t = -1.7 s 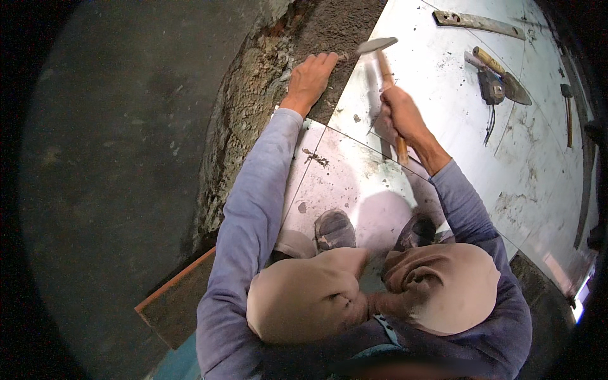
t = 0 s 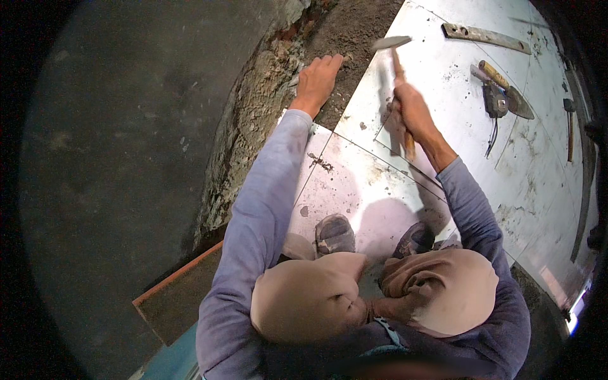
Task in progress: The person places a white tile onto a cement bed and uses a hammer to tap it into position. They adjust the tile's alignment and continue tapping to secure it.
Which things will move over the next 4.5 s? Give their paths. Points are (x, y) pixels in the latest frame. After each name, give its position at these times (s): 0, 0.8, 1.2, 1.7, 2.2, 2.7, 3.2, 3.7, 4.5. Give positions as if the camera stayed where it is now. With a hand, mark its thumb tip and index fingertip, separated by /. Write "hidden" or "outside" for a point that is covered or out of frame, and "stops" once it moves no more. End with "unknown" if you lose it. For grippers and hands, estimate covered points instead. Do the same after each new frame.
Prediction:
wooden-handled metal hammer: (400, 81) (416, 66) (382, 78) (404, 65) (401, 104) (396, 102) (413, 100) (379, 114) (413, 109)
thin steel chisel: (320, 64) (318, 62) (318, 62) (317, 62) (320, 84) stops
left hand: (332, 68)/(338, 59) (333, 62)/(335, 56) (332, 63)/(336, 55) (330, 64)/(333, 57) (335, 88)/(342, 77) stops
right hand: (396, 80)/(391, 98) (404, 67)/(401, 85) (390, 68)/(389, 89) (397, 66)/(391, 84) (400, 104)/(398, 118) (393, 102)/(391, 118) (402, 101)/(396, 118) (378, 111)/(377, 128) (401, 109)/(394, 126)

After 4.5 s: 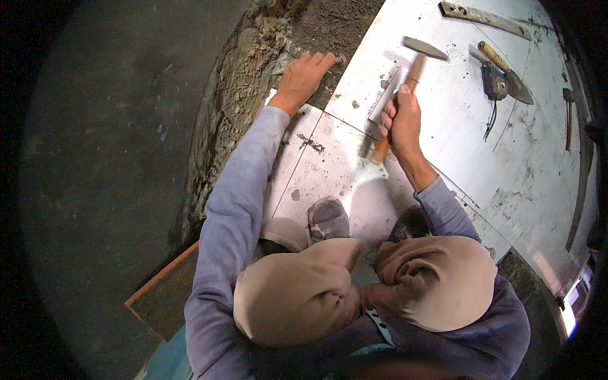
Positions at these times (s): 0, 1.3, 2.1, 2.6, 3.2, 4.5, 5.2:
wooden-handled metal hammer: (409, 87) (400, 78) (389, 68) (369, 83) (374, 81) (404, 90) (379, 88)
thin steel chisel: (310, 65) (306, 55) (306, 53) (303, 56) (302, 56) (319, 48) (320, 39)
left hand: (321, 67)/(331, 55) (315, 59)/(325, 49) (317, 58)/(325, 48) (316, 59)/(325, 48) (314, 60)/(322, 51) (332, 57)/(342, 45) (327, 51)/(341, 40)
right hand: (396, 87)/(388, 105) (388, 76)/(381, 93) (386, 66)/(383, 87) (371, 75)/(373, 94) (381, 74)/(381, 89) (399, 89)/(398, 106) (375, 96)/(378, 105)

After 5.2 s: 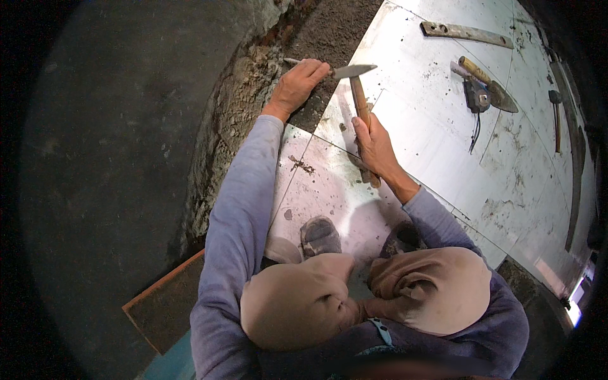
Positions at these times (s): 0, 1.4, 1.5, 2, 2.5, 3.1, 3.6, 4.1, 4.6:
wooden-handled metal hammer: (362, 110) (347, 200) stops
thin steel chisel: (308, 66) (279, 203) (279, 205) (279, 205) (279, 205) (279, 205) hidden hidden hidden
white rectangular cut tile: (432, 154) (432, 154) (432, 154) (432, 154) (432, 154) (432, 154) (429, 156) (430, 154) (387, 104)
left hand: (316, 77)/(328, 66) (286, 189)/(279, 187) (292, 179)/(281, 174) (295, 91)/(289, 86) (268, 175)/(266, 170) (337, 137)/(333, 127) (375, 124)/(361, 114) (369, 128)/(363, 117) (303, 139)/(301, 134)
right hand: (359, 118)/(363, 126) (354, 207)/(359, 197) (354, 207)/(359, 197) (352, 207)/(358, 196) (353, 155)/(361, 136) (437, 138)/(439, 137) (490, 184)/(484, 193) (491, 188)/(487, 191) (483, 72)/(481, 63)

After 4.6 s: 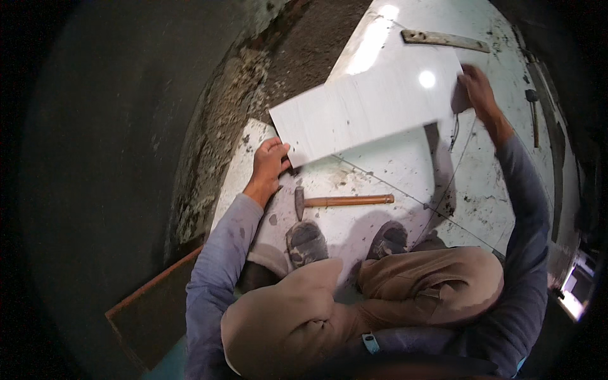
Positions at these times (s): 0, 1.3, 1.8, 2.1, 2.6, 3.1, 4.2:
white rectangular cut tile: (371, 104) (303, 70) (305, 69) (305, 70) (302, 67) (310, 54) (307, 64)
left hand: (287, 144)/(285, 139) (279, 138)/(273, 134) (280, 135)/(273, 132) (270, 129)/(259, 125) (299, 139)/(267, 116) (298, 140)/(267, 116) (304, 139)/(259, 126)
right hand: (460, 75)/(458, 66) (356, 5)/(350, 2) (363, 27)/(368, 15) (353, 37)/(360, 24) (328, 83)/(337, 51) unknown

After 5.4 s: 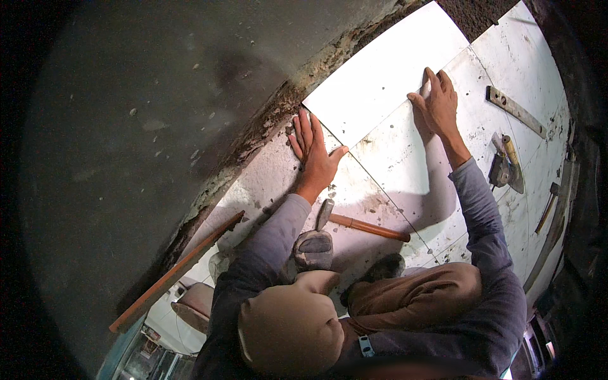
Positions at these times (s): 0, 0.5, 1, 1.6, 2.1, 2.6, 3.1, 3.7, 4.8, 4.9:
white rectangular cut tile: (388, 71) (383, 70) (385, 67) (387, 63) (387, 63) (383, 63) (392, 63) (401, 62) (437, 189) (435, 193)
left hand: (344, 148)/(310, 113) (345, 143)/(310, 113) (344, 148)/(308, 115) (337, 146)/(304, 112) (338, 148)/(306, 113) (338, 149)/(307, 114) (335, 144)/(305, 113) (337, 137)/(307, 110) (367, 147)/(365, 145) (363, 145)/(363, 141)
right hand: (409, 94)/(428, 69) (440, 40)/(454, 33) (447, 35)/(457, 30) (489, 64)/(487, 56) (466, 53)/(467, 43) (453, 39)/(454, 32) (458, 23)/(458, 29) (479, 40)/(468, 47) (495, 223)/(488, 216) (490, 223)/(483, 218)

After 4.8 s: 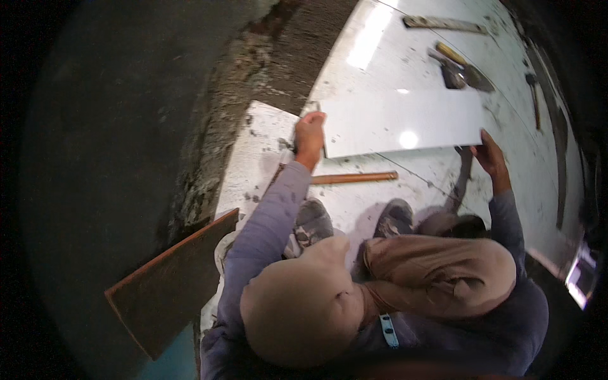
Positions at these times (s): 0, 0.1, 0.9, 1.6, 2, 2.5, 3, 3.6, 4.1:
wooden-handled metal hammer: (342, 179) (342, 179) (342, 179) (342, 179) (342, 179) (336, 179) (325, 138) (284, 91) (297, 87)
left hand: (321, 114)/(322, 114) (319, 114)/(319, 113) (323, 119)/(323, 109) (335, 128)/(326, 115) (340, 132)/(330, 117) (287, 92)/(273, 76) (276, 158)/(262, 158) (281, 179)/(271, 177) (281, 181)/(271, 178)
right hand: (483, 129)/(474, 128) (478, 133)/(471, 133) (471, 133)/(468, 139) (472, 139)/(475, 141) (475, 143)/(478, 142) (366, 174)/(366, 164) (350, 158)/(354, 158) (286, 102)/(293, 110) (288, 103)/(289, 114)

